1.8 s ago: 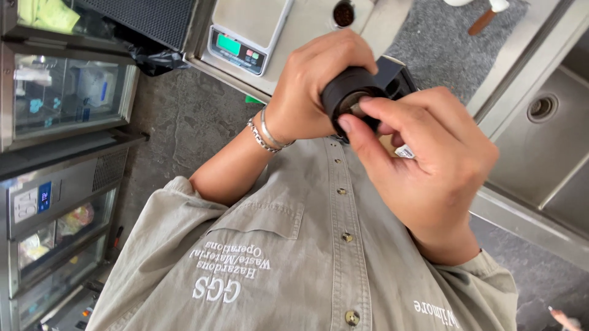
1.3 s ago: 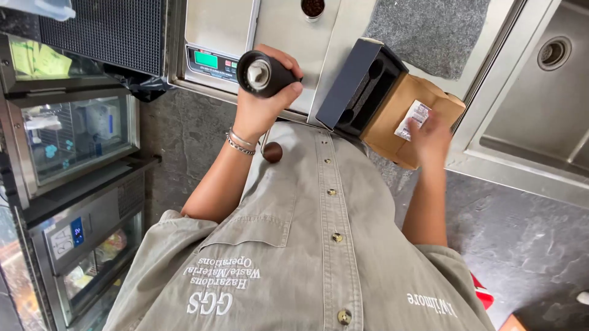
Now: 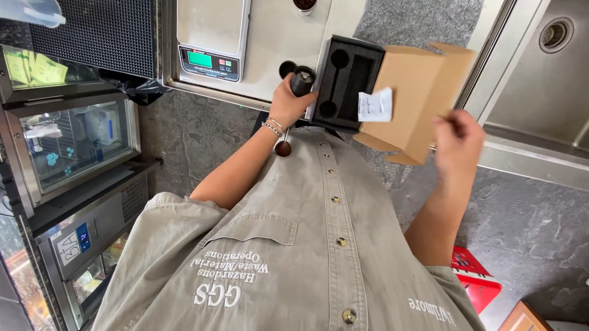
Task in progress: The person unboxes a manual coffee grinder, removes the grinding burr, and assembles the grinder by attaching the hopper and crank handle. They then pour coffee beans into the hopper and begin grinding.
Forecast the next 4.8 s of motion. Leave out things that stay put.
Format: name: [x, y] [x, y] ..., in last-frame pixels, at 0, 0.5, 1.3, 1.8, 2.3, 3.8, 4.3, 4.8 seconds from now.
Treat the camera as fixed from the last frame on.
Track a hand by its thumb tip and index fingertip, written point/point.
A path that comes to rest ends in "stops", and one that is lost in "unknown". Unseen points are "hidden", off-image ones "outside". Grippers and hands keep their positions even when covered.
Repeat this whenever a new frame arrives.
black cylindrical grinder body: [302, 82] [307, 86] hidden hidden outside [242, 99] [270, 98] [271, 98]
black grinder catch cup: [288, 70] [288, 70] [288, 70] [288, 70] [288, 70] [293, 74] [294, 99] [297, 99]
crank handle with black lid and wooden knob: [284, 143] [280, 148] [214, 197] [106, 167] [6, 70] hidden hidden hidden
dark gray cardboard box: [377, 92] [357, 86] [177, 109] [17, 130] outside hidden hidden hidden
left hand: [319, 94]/[306, 85] [321, 102]/[316, 96] [166, 135]/[165, 130] [32, 148]/[35, 144] outside [255, 110]/[241, 86] [274, 109]/[268, 88] [270, 109]/[267, 91]
right hand: [434, 122]/[433, 121] [386, 89]/[380, 85] [202, 82]/[195, 67] [75, 87]/[75, 82] [127, 87]/[129, 86] [279, 93]/[288, 63] [304, 103]/[283, 84] [292, 109]/[290, 67]

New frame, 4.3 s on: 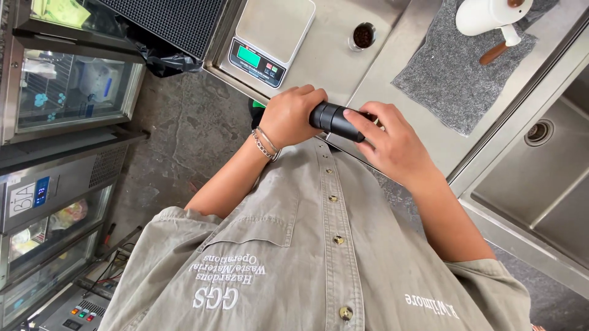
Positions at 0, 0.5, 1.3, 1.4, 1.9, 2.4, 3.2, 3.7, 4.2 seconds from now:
black cylindrical grinder body: [318, 115] [317, 115] [311, 114] [310, 109] [309, 99] [337, 102] [318, 89] [320, 46] [318, 66]
black grinder catch cup: [348, 124] [347, 125] [339, 127] [339, 121] [334, 122] [323, 123] [307, 123] [318, 96] hidden
crank handle with black lid and wooden knob: hidden hidden hidden hidden hidden [378, 74] [456, 57] [454, 70] [454, 70]
stainless steel cup: [362, 37] [362, 37] [362, 37] [362, 37] [362, 37] [362, 37] [362, 37] [362, 37] [372, 30]
left hand: [318, 126]/[321, 106] [312, 124]/[317, 108] [300, 117]/[309, 103] [299, 113]/[310, 97] [304, 94]/[311, 81] [344, 124]/[346, 86] [323, 78]/[330, 85] [329, 51]/[329, 40] [334, 80]/[322, 51]
right hand: [356, 130]/[350, 110] [342, 132]/[354, 96] [344, 133]/[341, 125] [364, 113]/[346, 130] [321, 131]/[335, 121] [337, 159]/[341, 150] [458, 55]/[457, 47] [403, 55]/[413, 38] [356, 38]/[382, 9]

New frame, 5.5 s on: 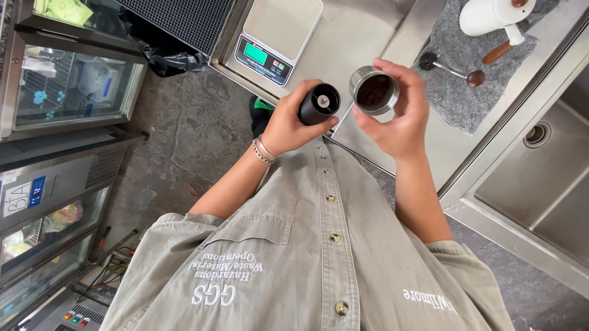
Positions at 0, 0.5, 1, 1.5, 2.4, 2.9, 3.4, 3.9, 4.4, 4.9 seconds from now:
black cylindrical grinder body: [319, 104] [324, 105] [326, 105] [334, 113] [341, 103] [348, 101] [350, 98] stops
stainless steel cup: [374, 91] [397, 81] [397, 79] [376, 90] [380, 81] [388, 79] [391, 78] [396, 78] stops
left hand: [335, 119]/[324, 86] [339, 122]/[329, 89] [342, 123]/[332, 88] [349, 128]/[342, 93] [365, 121]/[353, 78] [375, 117]/[364, 75] [377, 114]/[368, 71] [380, 116]/[371, 71] stops
right hand: [364, 96]/[397, 64] [365, 101]/[395, 66] [366, 101]/[398, 67] [370, 94]/[375, 76] [398, 76]/[363, 82] [411, 78]/[374, 81] [418, 82]/[375, 84] [407, 78]/[380, 84] [415, 86]/[382, 86] [404, 93]/[376, 96]

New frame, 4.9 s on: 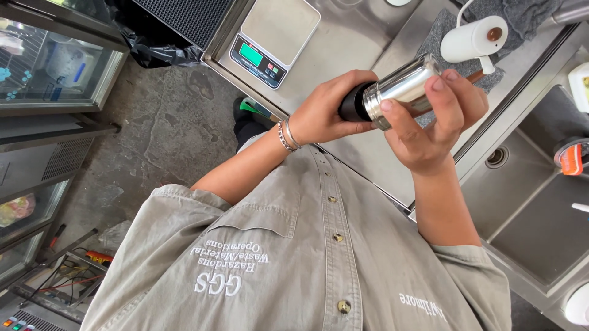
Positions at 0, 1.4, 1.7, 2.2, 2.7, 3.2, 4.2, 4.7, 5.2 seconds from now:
black cylindrical grinder body: [354, 103] [365, 97] [365, 97] [366, 100] [375, 96] [380, 95] [329, 79] [331, 74] [348, 68]
stainless steel cup: [403, 91] [416, 85] [414, 83] [415, 84] [427, 73] [442, 87] [400, 115] [399, 111] [358, 125]
left hand: [375, 124]/[376, 82] [387, 119]/[386, 76] [386, 119]/[385, 76] [387, 121]/[386, 79] [391, 119]/[389, 74] [390, 118]/[387, 75] [339, 91]/[336, 72] [341, 85]/[334, 62] [343, 93]/[362, 90]
right hand: [407, 104]/[383, 104] [417, 88]/[399, 90] [422, 90]/[397, 89] [426, 100]/[394, 93] [420, 81]/[438, 70] [411, 99]/[466, 72] [385, 121]/[418, 107] [383, 118]/[415, 104] [345, 134]/[373, 94]

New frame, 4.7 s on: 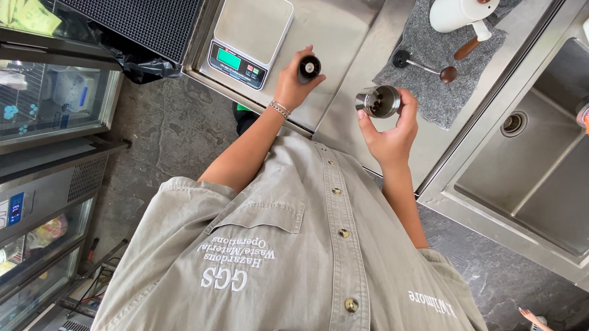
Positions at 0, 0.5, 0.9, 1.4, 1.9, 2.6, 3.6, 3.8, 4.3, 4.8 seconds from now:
black cylindrical grinder body: [308, 69] [307, 69] [307, 69] [307, 69] [307, 69] hidden [313, 63] [315, 65] [327, 52] [335, 46]
stainless steel cup: [378, 101] [331, 124] [317, 117] [295, 105] [293, 103] [304, 96] [341, 35] [335, 34] [352, 19] [362, 9]
left hand: [323, 77]/[313, 55] [311, 93]/[335, 85] [326, 99]/[327, 105] [298, 77]/[299, 85] [292, 69]/[297, 81] [311, 63]/[310, 64] [327, 73]/[316, 51] [334, 71]/[322, 48] [349, 60]/[329, 28] [356, 51]/[342, 5]
right hand: [363, 111]/[394, 91] [317, 137]/[339, 92] [327, 99]/[311, 79] [475, 181]/[392, 91] [480, 167]/[437, 74] [315, 77]/[303, 47] [334, 56]/[360, 18] [328, 57]/[355, 21] [340, 53]/[384, 10] [340, 49]/outside

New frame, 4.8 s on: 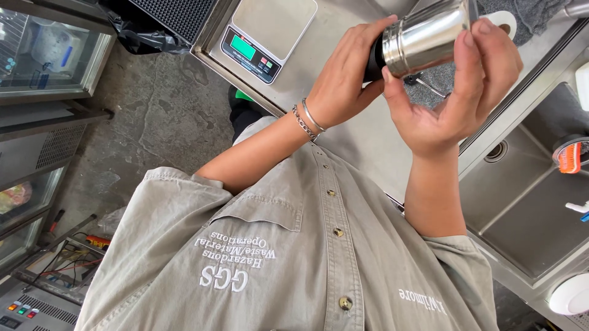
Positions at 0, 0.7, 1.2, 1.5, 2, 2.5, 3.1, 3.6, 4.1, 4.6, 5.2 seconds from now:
black cylindrical grinder body: [374, 61] [373, 56] [373, 58] [393, 58] [366, 63] [333, 87] [336, 79] stops
stainless steel cup: [428, 38] [431, 48] [433, 47] [476, 48] [439, 73] [414, 100] [386, 114] [387, 115] [379, 113] [372, 113] [380, 109]
left hand: [394, 70]/[391, 23] [377, 55]/[382, 28] [383, 54]/[381, 27] [406, 59]/[391, 33] [391, 75]/[377, 48] [344, 99]/[339, 76] [347, 126]/[377, 117] [360, 133]/[362, 121] [355, 129]/[359, 115] [350, 128]/[353, 125] [341, 89]/[344, 86]
right hand: [393, 70]/[464, 36] [384, 76]/[437, 50] [387, 78]/[439, 54] [457, 87]/[543, 38] [455, 91]/[485, 37] [434, 118]/[446, 76] [390, 115]/[410, 99] [381, 120]/[410, 102] [370, 117]/[400, 100] [363, 115]/[394, 98] [376, 111]/[402, 98]

